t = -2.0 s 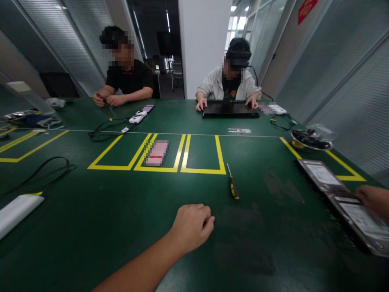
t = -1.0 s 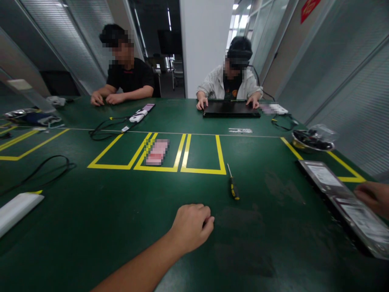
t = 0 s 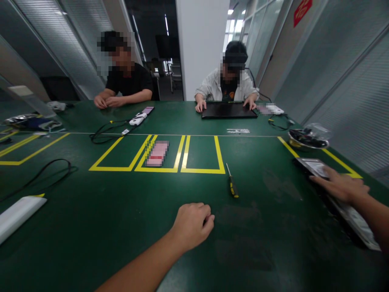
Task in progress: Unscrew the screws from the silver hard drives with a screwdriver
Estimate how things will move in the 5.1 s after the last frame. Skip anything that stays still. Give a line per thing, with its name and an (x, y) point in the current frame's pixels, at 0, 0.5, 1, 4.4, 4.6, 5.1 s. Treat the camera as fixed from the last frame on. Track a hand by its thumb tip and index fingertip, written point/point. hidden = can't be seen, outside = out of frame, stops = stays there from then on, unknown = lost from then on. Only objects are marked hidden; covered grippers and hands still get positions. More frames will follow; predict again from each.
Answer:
silver hard drive: (318, 172) (276, 165) (212, 210) (209, 222) stops
left hand: (211, 216)/(206, 222) (210, 207)/(210, 205) (201, 194)/(198, 191) (213, 217)/(212, 192) stops
right hand: (311, 170)/(323, 169) (279, 163)/(271, 159) (205, 235)/(209, 205) (290, 161)/(291, 159) (290, 164)/(292, 161) (277, 159)/(274, 157)

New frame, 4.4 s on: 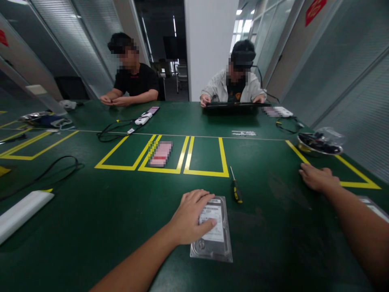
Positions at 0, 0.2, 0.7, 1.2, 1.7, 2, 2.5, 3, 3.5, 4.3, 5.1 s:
black and yellow screwdriver: (235, 188) (235, 188) (235, 188) (235, 188) (235, 188) (235, 188) (234, 187) (240, 190) (232, 196) (226, 200) (227, 199)
left hand: (215, 223)/(216, 196) (215, 223)/(216, 196) (215, 221)/(215, 196) (212, 217)/(218, 210) (207, 204)/(209, 203) (206, 205)/(208, 206) (202, 199)/(204, 200) (193, 190)/(194, 190) (192, 190)/(192, 187) (195, 192)/(194, 192) (193, 192)/(193, 193)
right hand: (300, 167)/(300, 165) (299, 169)/(301, 166) (285, 165)/(282, 162) (228, 211)/(216, 206) (221, 214)/(210, 204) (217, 216)/(211, 203) (231, 193)/(232, 184) (231, 191)/(232, 186) (228, 203)/(223, 194) (224, 208)/(218, 200) (225, 208)/(219, 202)

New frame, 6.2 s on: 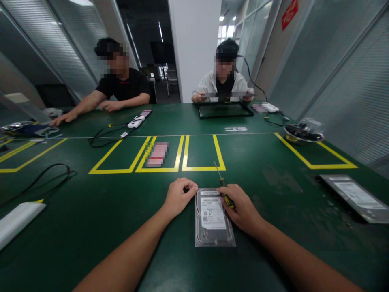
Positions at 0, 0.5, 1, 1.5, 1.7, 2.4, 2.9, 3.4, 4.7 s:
black and yellow screwdriver: (224, 190) (224, 190) (225, 191) (228, 186) (232, 182) (213, 162) (199, 168) (198, 167) (203, 167)
right hand: (224, 199)/(217, 193) (224, 199)/(217, 192) (224, 199)/(217, 192) (226, 193)/(220, 184) (228, 190)/(227, 174) (217, 151)/(215, 140) (196, 162)/(198, 157) (196, 163)/(197, 158) (201, 160)/(206, 158)

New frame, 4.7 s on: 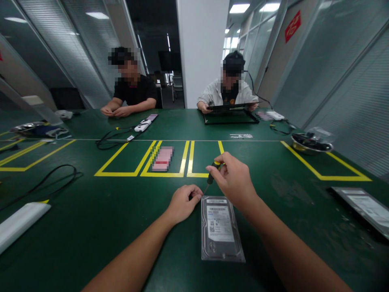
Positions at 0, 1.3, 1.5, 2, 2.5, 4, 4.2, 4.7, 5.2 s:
black and yellow screwdriver: (211, 174) (203, 178) stops
right hand: (210, 167)/(215, 165) (205, 173)/(200, 168) (202, 175)/(200, 169) (204, 174)/(202, 168) (204, 173)/(201, 168) (208, 172)/(202, 170) stops

